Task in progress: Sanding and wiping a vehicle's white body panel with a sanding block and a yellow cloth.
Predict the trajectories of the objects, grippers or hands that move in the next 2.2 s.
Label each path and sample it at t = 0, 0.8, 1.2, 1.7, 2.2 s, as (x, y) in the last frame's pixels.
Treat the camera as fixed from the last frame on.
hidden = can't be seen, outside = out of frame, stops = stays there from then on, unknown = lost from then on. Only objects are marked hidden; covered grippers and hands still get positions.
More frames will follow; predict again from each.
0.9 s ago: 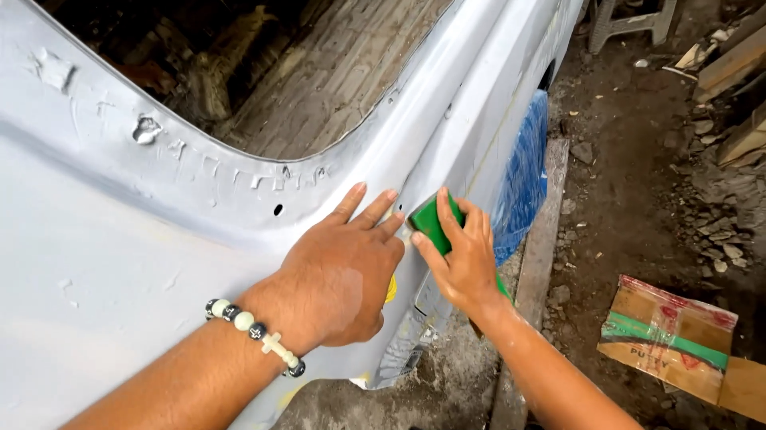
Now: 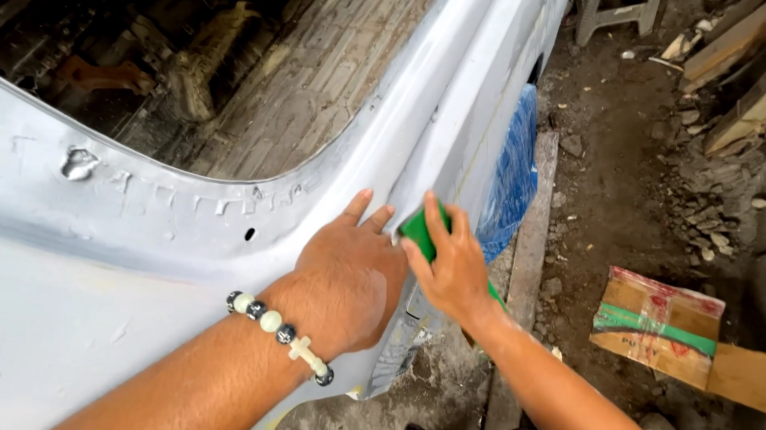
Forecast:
green sanding block: (450, 265) (439, 275) (434, 312) stops

